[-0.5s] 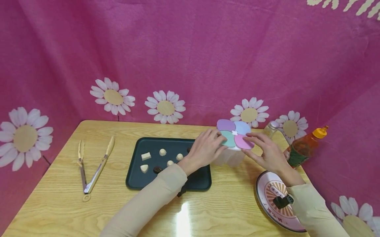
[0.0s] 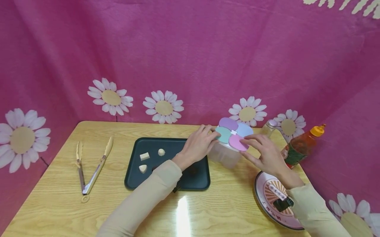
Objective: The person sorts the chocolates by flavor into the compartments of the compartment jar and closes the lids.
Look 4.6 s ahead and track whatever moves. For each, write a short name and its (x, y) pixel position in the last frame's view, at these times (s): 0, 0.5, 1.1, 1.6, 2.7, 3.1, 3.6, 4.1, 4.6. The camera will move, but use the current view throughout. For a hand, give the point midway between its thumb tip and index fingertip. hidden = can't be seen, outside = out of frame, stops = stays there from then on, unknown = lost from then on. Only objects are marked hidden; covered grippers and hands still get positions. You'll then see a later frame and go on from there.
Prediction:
pink flip lid of the jar: (239, 143) (236, 144) (237, 145) (237, 144) (240, 134) (240, 130) stops
left hand: (221, 138) (223, 141) (233, 147) (232, 144) (232, 133) (232, 130) (204, 133) (154, 143) (111, 154)
right hand: (241, 146) (240, 147) (239, 146) (240, 146) (248, 134) (248, 130) stops

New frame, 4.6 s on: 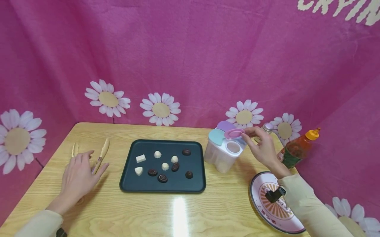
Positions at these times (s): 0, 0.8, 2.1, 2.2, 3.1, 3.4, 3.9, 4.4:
metal tongs with cream tips: (87, 164) (85, 169) (89, 164) (91, 162) (116, 178) (119, 182) (120, 183) (125, 175)
oval dark chocolate: (153, 172) (153, 172) (153, 172) (153, 172) (153, 172) (153, 172) (153, 173) (160, 164)
left hand: (107, 155) (92, 174) (96, 163) (98, 161) (119, 178) (120, 183) (123, 183) (129, 174)

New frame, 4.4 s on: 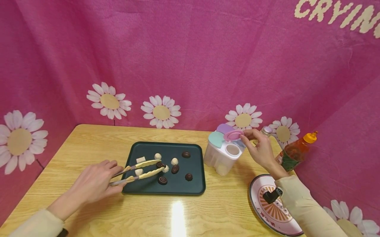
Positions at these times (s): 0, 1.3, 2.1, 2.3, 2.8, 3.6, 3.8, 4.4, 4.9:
metal tongs with cream tips: (127, 175) (192, 152) (201, 150) (196, 152) (162, 161) (131, 182) (130, 185) (132, 186) (152, 173)
oval dark chocolate: (160, 165) (225, 146) (222, 165) stops
oval dark chocolate with ring pattern: (163, 180) (163, 180) (163, 180) (163, 180) (163, 180) (163, 180) (163, 180) (164, 179) (184, 167)
left hand: (129, 175) (190, 153) (200, 152) (193, 153) (162, 161) (133, 183) (133, 185) (134, 185) (152, 173)

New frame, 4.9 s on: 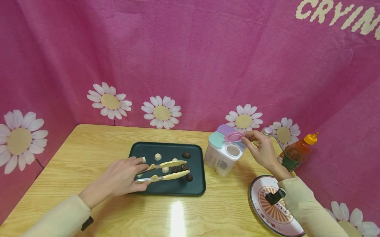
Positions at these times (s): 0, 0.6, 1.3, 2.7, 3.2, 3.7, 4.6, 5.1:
metal tongs with cream tips: (152, 173) (185, 156) (203, 149) (168, 169) (163, 176) (161, 178) (163, 173) (165, 172)
oval dark chocolate with ring pattern: (185, 167) (219, 150) (234, 145) hidden hidden hidden hidden hidden
round dark chocolate: (189, 178) (189, 178) (189, 178) (189, 178) (189, 178) (189, 178) (190, 172) (192, 171)
left hand: (153, 173) (184, 156) (201, 150) (168, 168) (164, 176) (162, 178) (164, 173) (165, 172)

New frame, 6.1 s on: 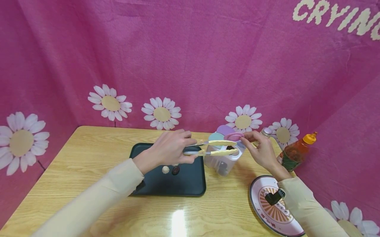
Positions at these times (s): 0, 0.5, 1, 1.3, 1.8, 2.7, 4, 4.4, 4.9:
metal tongs with cream tips: (200, 148) (206, 146) (203, 147) (194, 150) (167, 157) (150, 173) (153, 176) (164, 168) (186, 157)
oval dark chocolate: (176, 170) (176, 170) (176, 170) (176, 170) (176, 170) (176, 170) (180, 172) (192, 163) (218, 152)
left hand: (198, 149) (204, 146) (202, 148) (192, 151) (167, 158) (151, 173) (154, 175) (164, 168) (186, 157)

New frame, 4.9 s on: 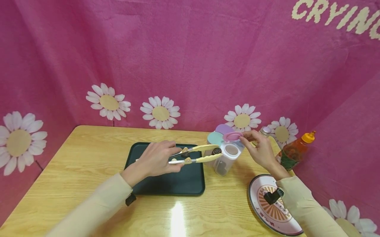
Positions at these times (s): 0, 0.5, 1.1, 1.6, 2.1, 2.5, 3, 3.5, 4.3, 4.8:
metal tongs with cream tips: (185, 156) (200, 148) (201, 148) (181, 147) (165, 150) (164, 155) (165, 157) (166, 160) (169, 155) (189, 155)
oval dark chocolate: (217, 151) (232, 144) hidden hidden hidden hidden hidden hidden hidden hidden
rounded dark chocolate: (186, 155) (186, 155) (186, 155) (186, 155) (186, 155) (186, 155) (186, 155) (188, 158) (197, 150) (222, 151)
left hand: (185, 157) (199, 149) (200, 150) (181, 149) (165, 152) (163, 157) (164, 160) (167, 162) (169, 157) (188, 156)

